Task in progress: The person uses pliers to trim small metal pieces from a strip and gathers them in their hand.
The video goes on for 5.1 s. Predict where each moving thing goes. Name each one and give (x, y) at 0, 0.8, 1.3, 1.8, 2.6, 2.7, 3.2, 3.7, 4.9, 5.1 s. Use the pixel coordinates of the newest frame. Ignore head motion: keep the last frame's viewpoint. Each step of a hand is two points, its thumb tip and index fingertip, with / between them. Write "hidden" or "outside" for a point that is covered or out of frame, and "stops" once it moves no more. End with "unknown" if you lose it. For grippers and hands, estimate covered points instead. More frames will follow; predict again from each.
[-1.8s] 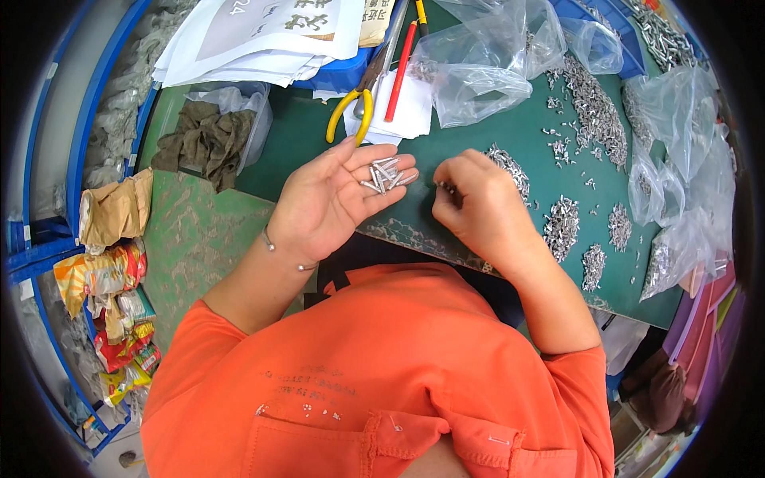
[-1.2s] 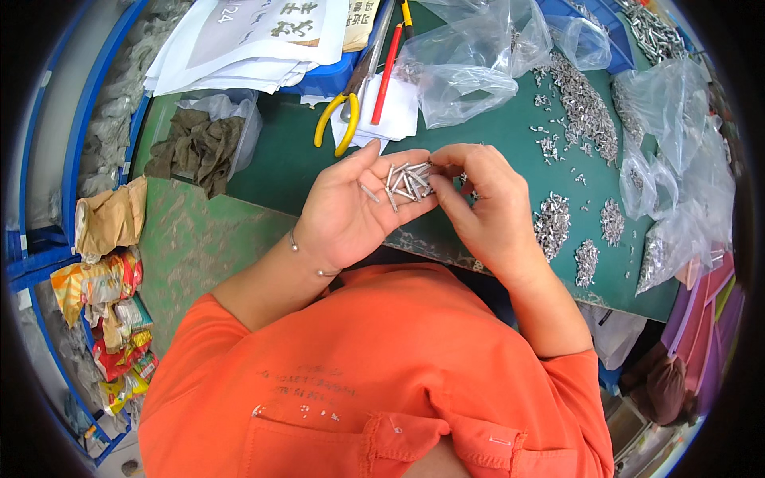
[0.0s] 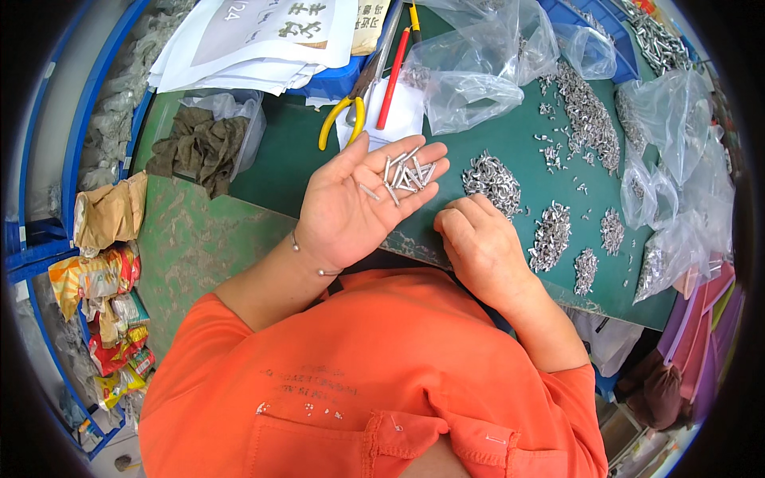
handful of small silver metal pins: (405, 174) (412, 178) (402, 176) (407, 165) (391, 187) (390, 189) (393, 170) (350, 188) hidden hidden
left hand: (358, 132)/(422, 139) (364, 135)/(432, 138) (357, 128)/(434, 125) (354, 125)/(437, 123) (353, 125)/(434, 120) (358, 128)/(438, 124) (362, 136)/(427, 130) (357, 135)/(402, 132) stops
right hand: (452, 235)/(445, 225) (450, 210)/(444, 196) (403, 262)/(388, 239) (389, 259)/(380, 215) (402, 246)/(423, 168) (396, 258)/(412, 178) (372, 264)/(380, 190) (353, 233)/(393, 165) (338, 241)/(345, 183) (336, 243)/(345, 183)

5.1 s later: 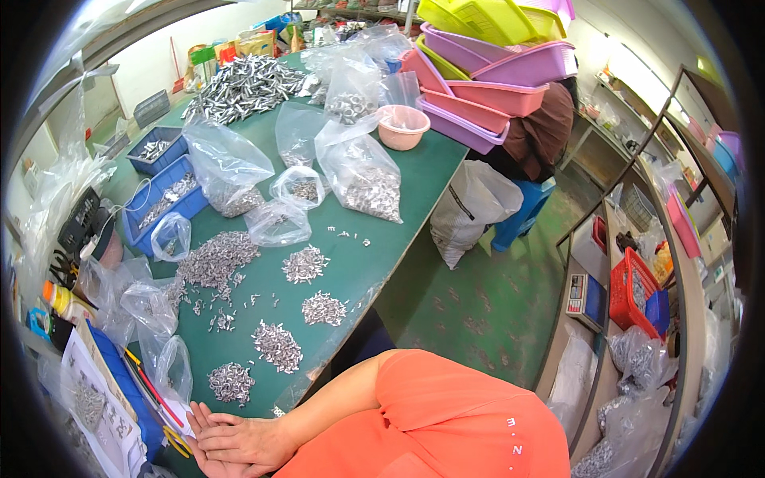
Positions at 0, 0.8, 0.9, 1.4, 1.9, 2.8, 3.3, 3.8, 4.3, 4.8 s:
handful of small silver metal pins: hidden (196, 417) (203, 420) (206, 418) (205, 411) (214, 419) stops
left hand: (190, 440)/(191, 409) (171, 414)/(175, 385) (174, 414)/(176, 386) (177, 414)/(181, 378) stops
right hand: outside/(210, 457) (242, 471)/(205, 439) (246, 472)/(209, 444) (250, 460)/(207, 423) (254, 457)/(216, 435) (211, 399)/(192, 398) (216, 400)/(197, 395) (218, 403)/(198, 404) (219, 408)/(203, 409) (216, 410)/(196, 406)

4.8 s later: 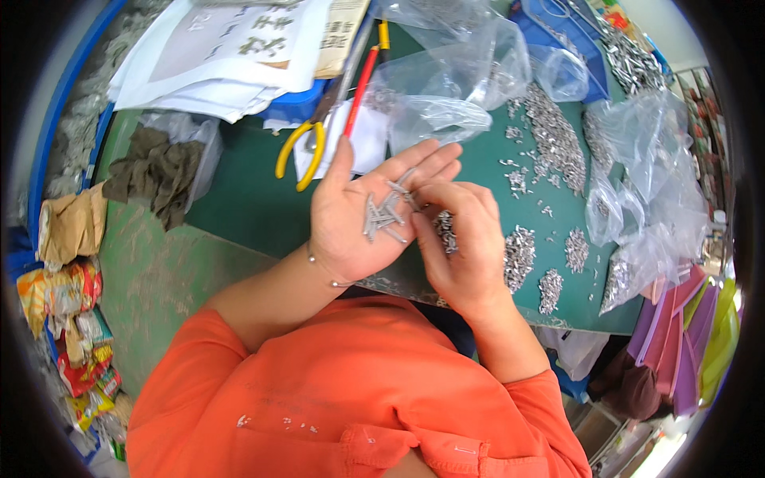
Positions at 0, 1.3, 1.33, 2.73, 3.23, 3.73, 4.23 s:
right hand: (417, 215)/(424, 192) (427, 225)/(422, 203) (427, 225)/(422, 203) (372, 271)/(366, 244) (445, 223)/(461, 183) (411, 235)/(406, 210) (415, 221)/(413, 201)

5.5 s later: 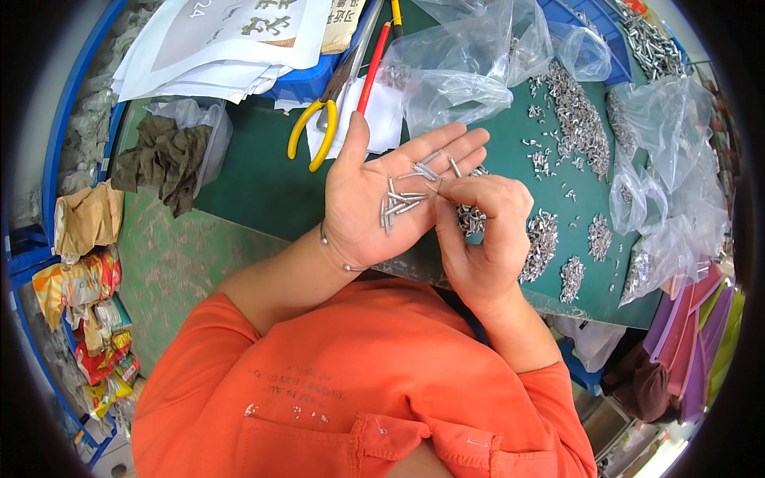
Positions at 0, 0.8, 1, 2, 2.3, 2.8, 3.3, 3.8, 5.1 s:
right hand: (441, 203)/(448, 194) (425, 229)/(416, 210) (446, 215)/(442, 192) (441, 207)/(442, 192) (446, 193)/(436, 168) (466, 190)/(465, 165) (439, 185)/(450, 160) (463, 184)/(470, 173) (490, 85)/(499, 69)

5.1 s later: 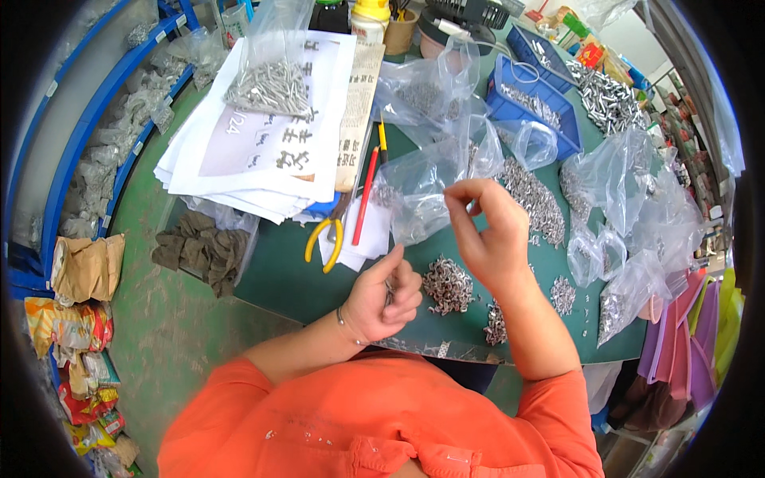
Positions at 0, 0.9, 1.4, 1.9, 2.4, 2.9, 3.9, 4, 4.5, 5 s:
handful of small silver metal pins: (390, 290) (402, 212) (438, 230) (463, 224) (478, 221) (481, 220) hidden hidden (413, 235) (412, 237)
left hand: (392, 245)/(397, 280) (374, 167)/(423, 156) (399, 183)/(404, 135) (425, 207)/(424, 173) (459, 228)/(459, 219) (445, 222)/(447, 200) (405, 185)/(415, 207) (408, 187)/(420, 204) (413, 197)/(428, 196) (412, 199)/(427, 197)
right hand: (451, 205)/(456, 194) (480, 189)/(455, 167) (471, 204)/(440, 177) (496, 201)/(472, 169) (512, 199)/(490, 167) (513, 201)/(493, 170) (430, 89)/(423, 76) (410, 77)/(406, 64) (418, 75)/(425, 65) (421, 78)/(429, 81)

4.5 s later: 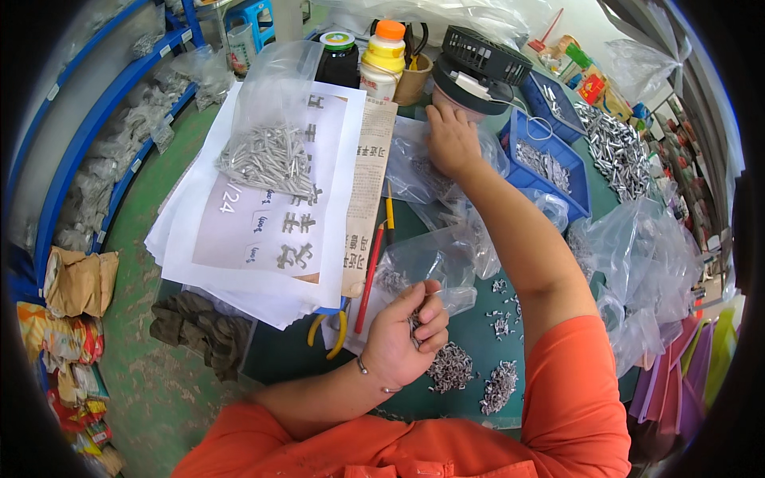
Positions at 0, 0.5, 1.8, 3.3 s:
handful of small silver metal pins: (415, 325) (414, 327) (420, 302) hidden
left hand: (416, 284)/(432, 286) (415, 285)/(430, 287) (424, 266)/(428, 298) (431, 273)/(437, 291)
right hand: (423, 131)/(431, 118) (425, 131)/(434, 134) unknown

